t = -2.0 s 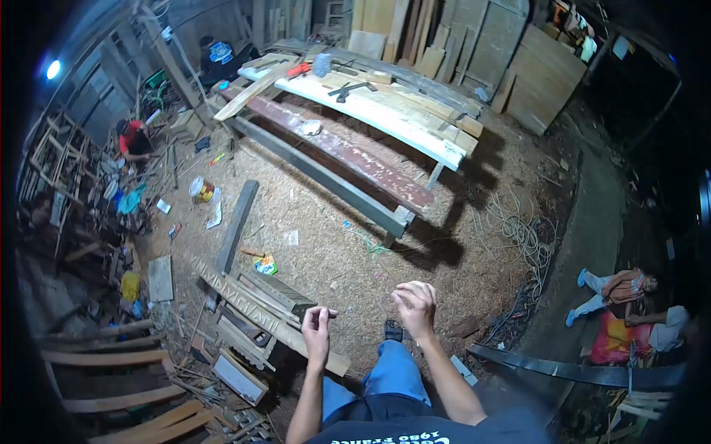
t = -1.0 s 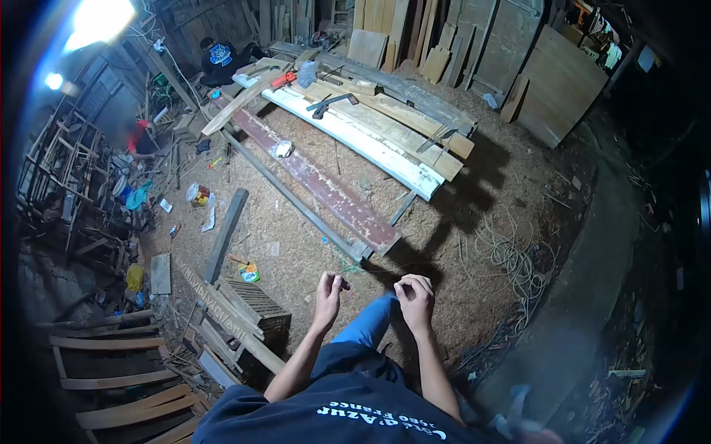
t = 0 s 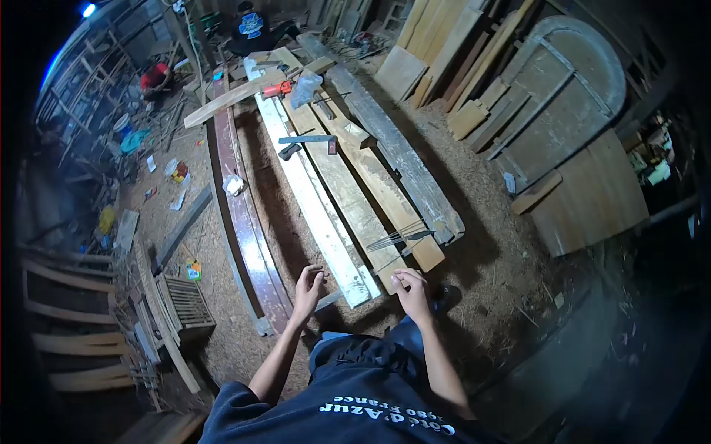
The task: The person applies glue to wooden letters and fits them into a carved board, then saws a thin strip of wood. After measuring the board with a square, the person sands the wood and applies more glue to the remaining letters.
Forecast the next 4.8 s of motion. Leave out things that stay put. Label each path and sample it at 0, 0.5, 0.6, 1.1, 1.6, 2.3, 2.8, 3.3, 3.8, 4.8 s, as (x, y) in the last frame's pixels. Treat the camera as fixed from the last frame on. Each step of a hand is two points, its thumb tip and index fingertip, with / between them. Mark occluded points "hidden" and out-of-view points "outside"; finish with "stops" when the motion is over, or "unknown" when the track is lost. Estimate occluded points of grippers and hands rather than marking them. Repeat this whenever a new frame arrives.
left hand: (320, 270)/(322, 264) (464, 226)/(460, 224) (470, 216)/(467, 213) (500, 167)/(498, 166) (498, 96)/(496, 96) (468, 77)/(464, 78) (398, 75)/(396, 76) (349, 87)/(347, 90) (327, 128)/(326, 131) (315, 155)/(315, 158)
right hand: (393, 276)/(395, 275) (495, 216)/(496, 221) (501, 202)/(498, 208) (527, 165)/(530, 165) (512, 98)/(513, 99) (466, 68)/(463, 66) (404, 63)/(399, 64) (363, 74)/(355, 76) (317, 101)/(307, 104) (288, 155)/(277, 160)

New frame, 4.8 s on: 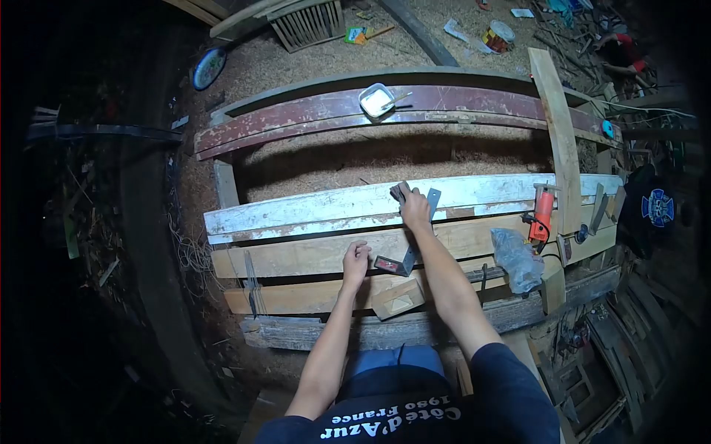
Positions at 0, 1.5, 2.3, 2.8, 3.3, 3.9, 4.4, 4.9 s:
dark rectangular sanding block: (400, 194) (411, 422) outside (265, 439) (228, 417) (161, 390) (143, 359) (98, 250)
left hand: (365, 243)/(366, 239) (407, 425)/(399, 415) outside (269, 442)/(261, 436) (228, 423)/(221, 416) (164, 393)/(156, 388) (146, 362)/(140, 355) (101, 255)/(96, 246)
right hand: (402, 199)/(401, 180) (419, 426)/(421, 417) outside (277, 441)/(261, 436) (238, 414)/(224, 409) (167, 388)/(158, 383) (148, 360)/(141, 355) (103, 253)/(97, 243)

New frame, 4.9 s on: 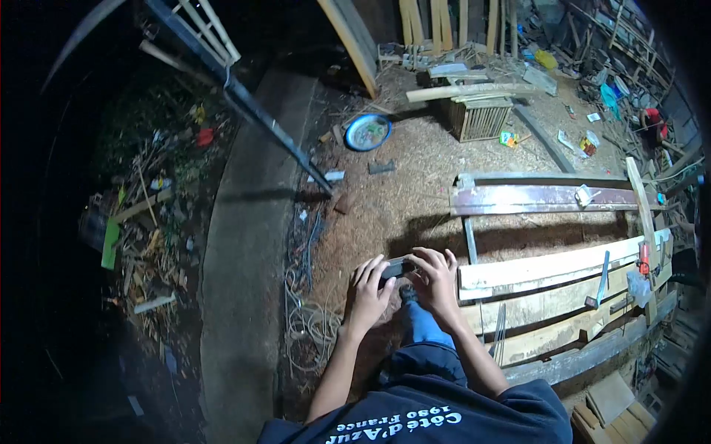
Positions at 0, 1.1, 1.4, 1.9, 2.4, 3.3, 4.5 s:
dark rectangular sanding block: (396, 268) (374, 80) (385, 68) (405, 27) (418, 18) (435, 17) (424, 12)
left hand: (393, 278)/(387, 261) (366, 75)/(369, 68) (378, 63)/(380, 59) (398, 25)/(397, 20) (411, 14)/(416, 11) (428, 11)/(431, 11) (423, 9)/(426, 10)
right hand: (410, 273)/(408, 255) (378, 79)/(383, 70) (390, 67)/(394, 60) (410, 24)/(413, 20) (419, 15)/(425, 13) (431, 14)/(438, 15) (417, 6)/(422, 7)

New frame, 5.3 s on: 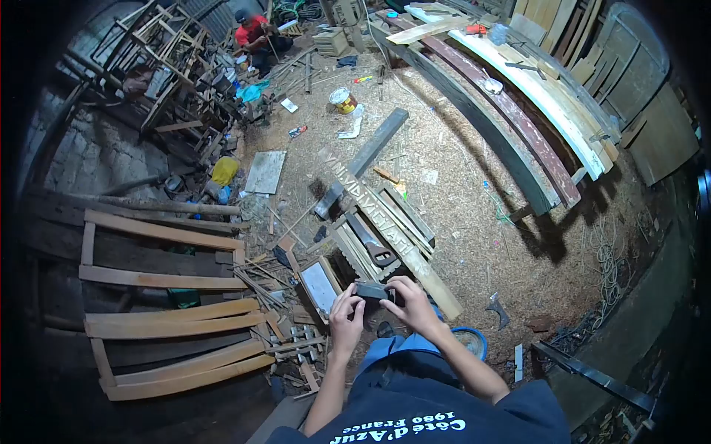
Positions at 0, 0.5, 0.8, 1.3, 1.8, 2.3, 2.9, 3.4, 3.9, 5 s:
dark rectangular sanding block: (372, 291) (378, 275) (374, 277) (359, 259) (362, 254) (364, 256) (364, 256) (364, 256) (364, 256) hidden
left hand: (362, 299)/(360, 297) (360, 277)/(356, 265) (329, 276)/(329, 262) (314, 279)/(312, 273) (340, 275)/(338, 270) (319, 247)/(319, 237) (455, 253)/(458, 244) (502, 263)/(507, 254) (497, 286)/(503, 276) (587, 242)/(584, 233)
right hand: (383, 300)/(388, 284) (381, 290)/(387, 272) (365, 284)/(376, 268) (356, 263)/(357, 249) (361, 259)/(362, 251) (366, 264)/(369, 256) (494, 268)/(496, 268) (533, 262)/(533, 257) (518, 298)/(525, 292) (592, 246)/(594, 236)

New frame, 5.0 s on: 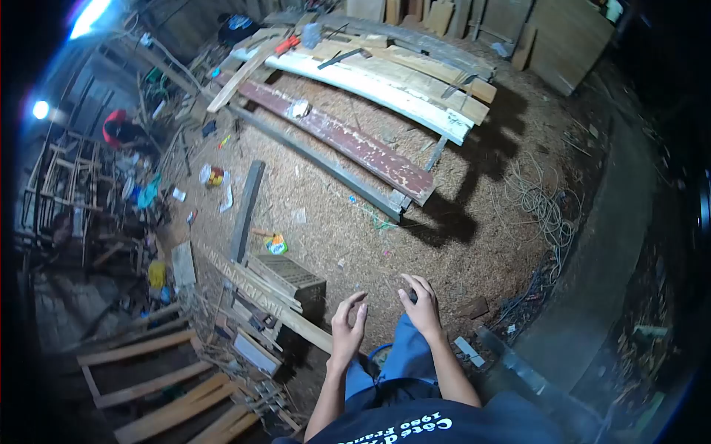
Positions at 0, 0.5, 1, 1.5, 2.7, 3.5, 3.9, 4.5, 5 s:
clear plastic tub of white glue: (299, 109) (299, 109) (299, 109) (299, 109) (290, 108) (237, 111) (213, 182) (206, 235) (218, 292)
thin glue applicator stick: (287, 101) (287, 101) (287, 101) (287, 101) (287, 98) (229, 100) (202, 163) (192, 201) (205, 268)
left hand: (365, 304)/(362, 291) (335, 265)/(331, 253) (244, 196)/(243, 189) (241, 138)/(242, 137) (281, 121)/(276, 119) (251, 117)/(221, 120) (230, 187)/(194, 188) (226, 223)/(188, 249) (236, 277)/(200, 305)
right hand: (400, 289)/(404, 273) (386, 235)/(385, 218) (297, 171)/(298, 156) (270, 122)/(270, 104) (293, 117)/(289, 94) (237, 117)/(235, 89) (201, 167)/(201, 161) (194, 206)/(183, 202) (206, 271)/(199, 267)

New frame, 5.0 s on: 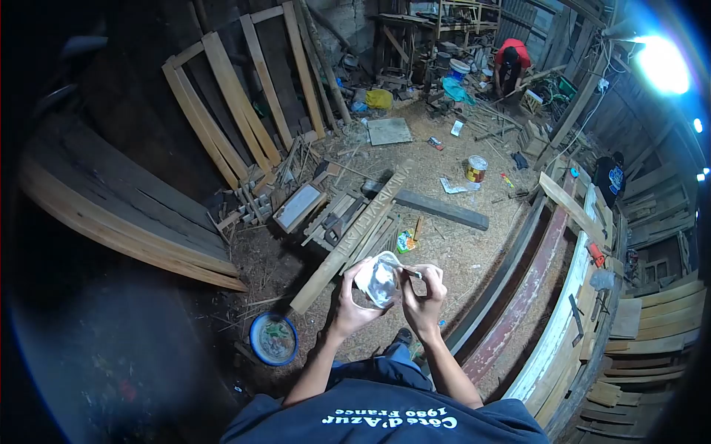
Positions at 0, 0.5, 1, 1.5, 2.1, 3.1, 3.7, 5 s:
clear plastic tub of white glue: (379, 281) (241, 303) (231, 273) (244, 230) (242, 203) (209, 152) (220, 140) (239, 129)
thin glue applicator stick: (404, 271) (227, 306) (222, 279) (249, 238) (245, 218) (200, 147) (221, 132) (238, 123)
left hand: (392, 301)/(366, 258) (254, 326)/(228, 283) (238, 297)/(220, 256) (248, 254)/(229, 211) (244, 221)/(231, 187) (202, 166)/(212, 140) (218, 153)/(223, 127) (230, 140)/(248, 116)
right hand: (402, 273)/(407, 268) (242, 312)/(239, 306) (233, 285)/(231, 276) (250, 246)/(244, 234) (253, 229)/(245, 215) (205, 155)/(206, 148) (225, 139)/(224, 136) (241, 126)/(243, 128)

